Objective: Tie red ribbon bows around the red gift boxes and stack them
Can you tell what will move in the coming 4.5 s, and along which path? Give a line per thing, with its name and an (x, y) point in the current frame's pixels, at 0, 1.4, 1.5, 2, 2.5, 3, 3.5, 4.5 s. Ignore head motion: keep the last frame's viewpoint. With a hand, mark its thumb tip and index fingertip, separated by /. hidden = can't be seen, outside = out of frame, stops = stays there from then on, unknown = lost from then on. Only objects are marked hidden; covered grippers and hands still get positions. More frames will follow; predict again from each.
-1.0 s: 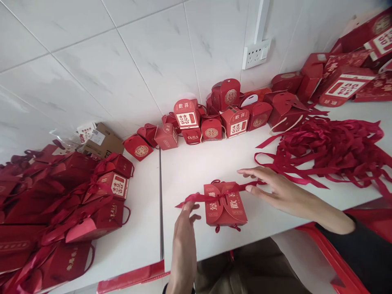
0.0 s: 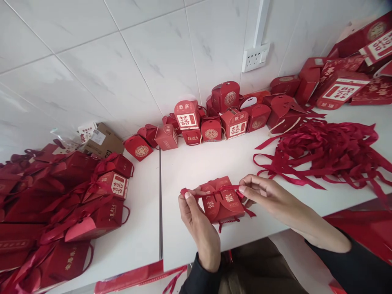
red gift box with gold characters and cord handle: (222, 201) (227, 204) (227, 205) (228, 202) (230, 201) (231, 200) stops
red satin ribbon: (217, 192) (220, 181) (220, 182) (224, 184) (226, 187) (228, 194) (227, 189) (226, 191)
left hand: (187, 192)/(199, 195) (219, 195)/(227, 189) (220, 196)/(227, 189) (222, 196)/(225, 191) (220, 198)/(225, 198) (207, 201)/(208, 205) (197, 192)/(206, 194) (208, 200)/(211, 191)
right hand: (237, 187)/(241, 196) (231, 188)/(228, 193) (231, 188)/(230, 195) (236, 186)/(235, 193) (238, 188)/(230, 184) (244, 189)/(244, 192) unknown

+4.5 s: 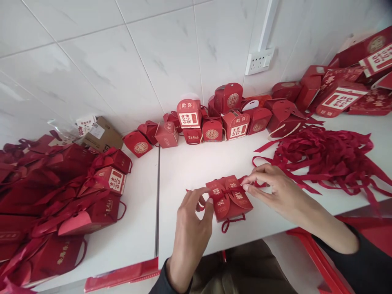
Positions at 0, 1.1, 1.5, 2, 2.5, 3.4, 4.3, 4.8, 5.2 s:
red gift box with gold characters and cord handle: (228, 198) (230, 199) (230, 199) (231, 199) (234, 202) (235, 201) (238, 202) (236, 203) (235, 203)
red satin ribbon: (225, 191) (228, 193) (227, 194) (225, 194) (229, 186) (228, 182) (230, 184) (228, 182) (229, 188)
left hand: (207, 199)/(210, 191) (218, 198)/(223, 198) (213, 199)/(217, 202) (206, 204)/(206, 198) (219, 184)/(225, 180) (226, 183)/(236, 183) (236, 186)/(235, 200) (230, 179)/(237, 184) (229, 188)/(232, 182)
right hand: (243, 182)/(245, 188) (239, 188)/(241, 198) (238, 187)/(239, 192) (245, 185)/(244, 186) (239, 186)/(236, 185) (239, 182)/(232, 183) (236, 177)/(228, 178) (239, 184)/(230, 172) (236, 187)/(228, 168)

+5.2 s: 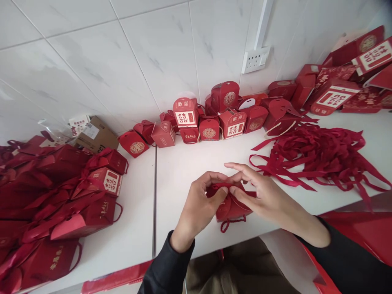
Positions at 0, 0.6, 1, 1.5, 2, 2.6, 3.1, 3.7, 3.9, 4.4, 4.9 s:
left hand: (226, 187)/(229, 181) (221, 191)/(231, 188) (230, 201)/(234, 197) (219, 188)/(223, 191) (212, 200)/(215, 203) (219, 207)/(221, 196) (219, 203)/(221, 193) (215, 178)/(217, 183) (214, 176)/(216, 182) (211, 173)/(211, 180) (218, 181)/(222, 180)
right hand: (233, 186)/(225, 167) (228, 185)/(225, 191) (230, 180)/(232, 188) (236, 178)/(238, 185) (242, 178)/(242, 180) (234, 169)/(237, 175) (237, 168)/(232, 167) (237, 204)/(228, 200) (235, 204)/(230, 206) (249, 216)/(250, 223) (230, 203)/(226, 203)

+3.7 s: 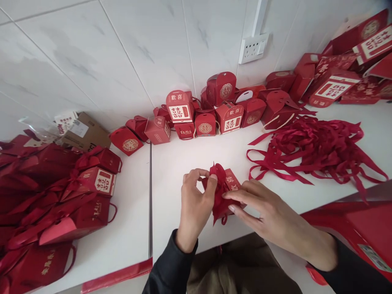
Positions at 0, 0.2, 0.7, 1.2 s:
right hand: (234, 203)/(224, 199) (231, 202)/(227, 204) (246, 215)/(247, 222) (226, 201)/(222, 202)

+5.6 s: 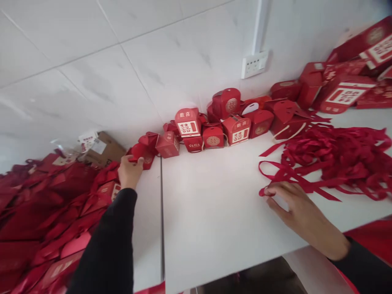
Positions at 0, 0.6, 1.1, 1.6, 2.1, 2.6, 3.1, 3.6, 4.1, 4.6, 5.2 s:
red gift box with round gold emblem: (141, 156) (156, 174) (201, 203) (201, 203) (201, 203) (213, 217) (214, 221) (214, 221) (211, 223) (207, 226) (205, 226)
red satin ribbon: (267, 190) (267, 180) (259, 177) (247, 213) (243, 218) (251, 216) (243, 212) (242, 213) (228, 213) (261, 219) (260, 221)
left hand: (140, 159)/(135, 158) (155, 178)/(154, 180) (229, 225)/(228, 224) (213, 214)/(229, 219) (213, 215)/(221, 211) (213, 219)/(218, 204) (215, 219)/(221, 211) (216, 218)/(222, 218) (207, 225)/(195, 213) (194, 228)/(187, 218) (187, 225)/(193, 227)
right hand: (265, 194)/(263, 197) (268, 184)/(270, 185) (263, 174)/(262, 174) (267, 204)/(262, 197) (236, 200)/(236, 211) (229, 199)/(237, 213) (225, 205)/(236, 223) (226, 206)/(234, 224) (214, 209)/(214, 215) (203, 215)/(205, 225) (199, 220)/(199, 228)

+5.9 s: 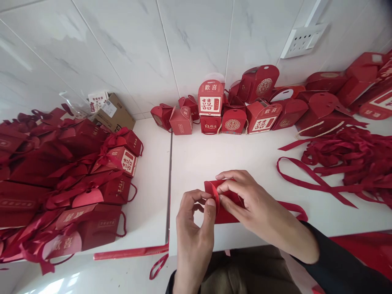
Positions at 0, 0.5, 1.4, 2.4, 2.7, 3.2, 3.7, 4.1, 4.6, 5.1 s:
red gift box with round gold emblem: (222, 202) (226, 200) (227, 200) (232, 202) (236, 207) (237, 211) (239, 212) (233, 209) (235, 207) (225, 201)
red satin ribbon: (288, 207) (210, 196) (224, 196) (250, 192) (237, 184) (226, 170) (222, 192) (232, 182) (233, 177) (226, 197)
left hand: (210, 196)/(213, 199) (181, 194)/(183, 198) (203, 202)/(207, 204) (195, 178)/(201, 168) (206, 152)/(211, 142) (203, 132)/(213, 137) (251, 184)/(236, 197) (233, 172)/(238, 176) (215, 189)/(250, 179) (181, 200)/(188, 208)
right hand: (221, 193)/(218, 199) (241, 192)/(237, 178) (261, 206)/(257, 207) (279, 168)/(288, 197) (260, 149)/(255, 163) (235, 147)/(236, 159) (231, 168)/(211, 161) (255, 168)/(243, 173) (235, 175)/(232, 183) (276, 192)/(273, 195)

